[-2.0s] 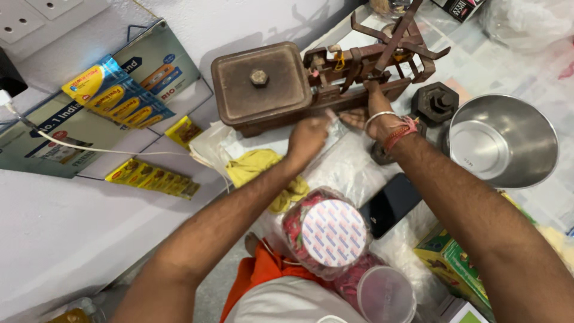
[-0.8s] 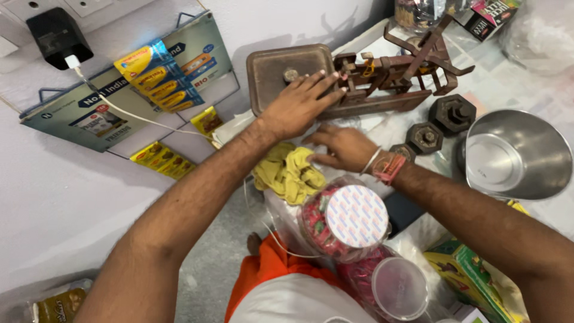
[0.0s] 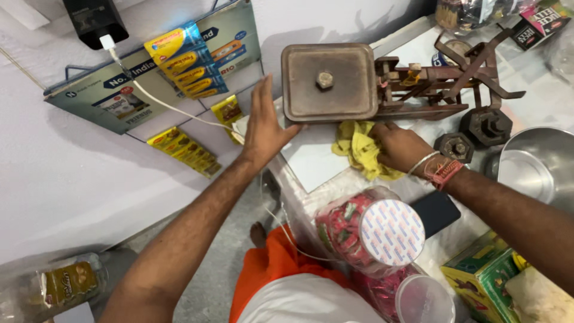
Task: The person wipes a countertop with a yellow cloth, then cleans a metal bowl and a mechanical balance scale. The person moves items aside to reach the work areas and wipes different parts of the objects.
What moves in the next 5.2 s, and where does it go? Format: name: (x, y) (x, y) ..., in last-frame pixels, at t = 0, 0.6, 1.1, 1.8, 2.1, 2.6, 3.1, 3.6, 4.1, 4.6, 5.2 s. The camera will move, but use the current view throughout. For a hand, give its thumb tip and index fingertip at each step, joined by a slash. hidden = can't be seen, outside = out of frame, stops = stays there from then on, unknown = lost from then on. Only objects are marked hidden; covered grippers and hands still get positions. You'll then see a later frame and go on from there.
yellow cloth: (361, 149) (291, 174) (259, 180) (298, 179) (239, 203) (245, 183) (305, 170) (389, 132) (393, 129) (400, 125) (390, 121)
rusty mechanical balance scale: (395, 85) (387, 80) (393, 82) (387, 77) (395, 85) (403, 84) (397, 86) (391, 85) (385, 86) (378, 89) (375, 80)
left hand: (302, 127)/(272, 76) (296, 121)/(283, 89) (296, 118)/(284, 89) (295, 119)/(279, 90) (299, 122)/(284, 92) (302, 121)/(289, 90) (304, 127)/(287, 94) (299, 128)/(288, 101) (299, 131)/(287, 103) (301, 154)/(282, 122) (302, 149)/(287, 124)
right hand: (378, 156)/(370, 132) (320, 178)/(301, 141) (285, 178)/(274, 164) (338, 178)/(319, 169) (275, 202)/(268, 192) (279, 167)/(268, 161) (339, 157)/(327, 155) (414, 101)/(389, 114) (408, 98)/(395, 106) (409, 91)/(399, 99) (402, 82)/(391, 91)

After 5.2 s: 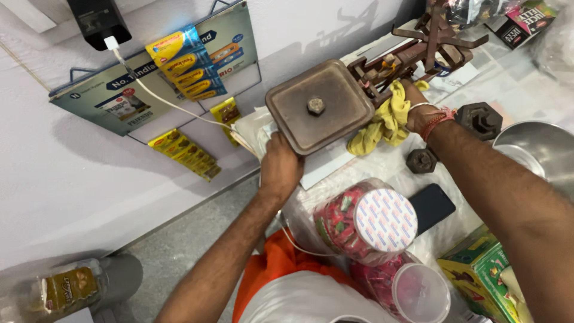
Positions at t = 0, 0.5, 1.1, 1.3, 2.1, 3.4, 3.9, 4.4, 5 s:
yellow cloth: (386, 120) (383, 116) (376, 113) (377, 114) (373, 116) (380, 119) stops
rusty mechanical balance scale: (370, 81) (367, 71) (367, 64) (370, 65) (366, 66) (368, 70) (364, 73) stops
left hand: (302, 152)/(286, 129) (351, 129)/(327, 59) (344, 55)/(322, 50) (343, 57)/(326, 65) (326, 64)/(324, 77) (367, 76)/(357, 56) (370, 75)/(359, 56) (364, 72)/(354, 61) (363, 74)/(353, 64)
right hand: (396, 81)/(386, 91) (391, 80)/(378, 88) (387, 72)/(365, 88) (387, 71)/(362, 85) (384, 72)/(358, 89) (377, 87)/(376, 73) (374, 90)/(381, 81) (375, 94)/(382, 84) (374, 96)/(385, 88)

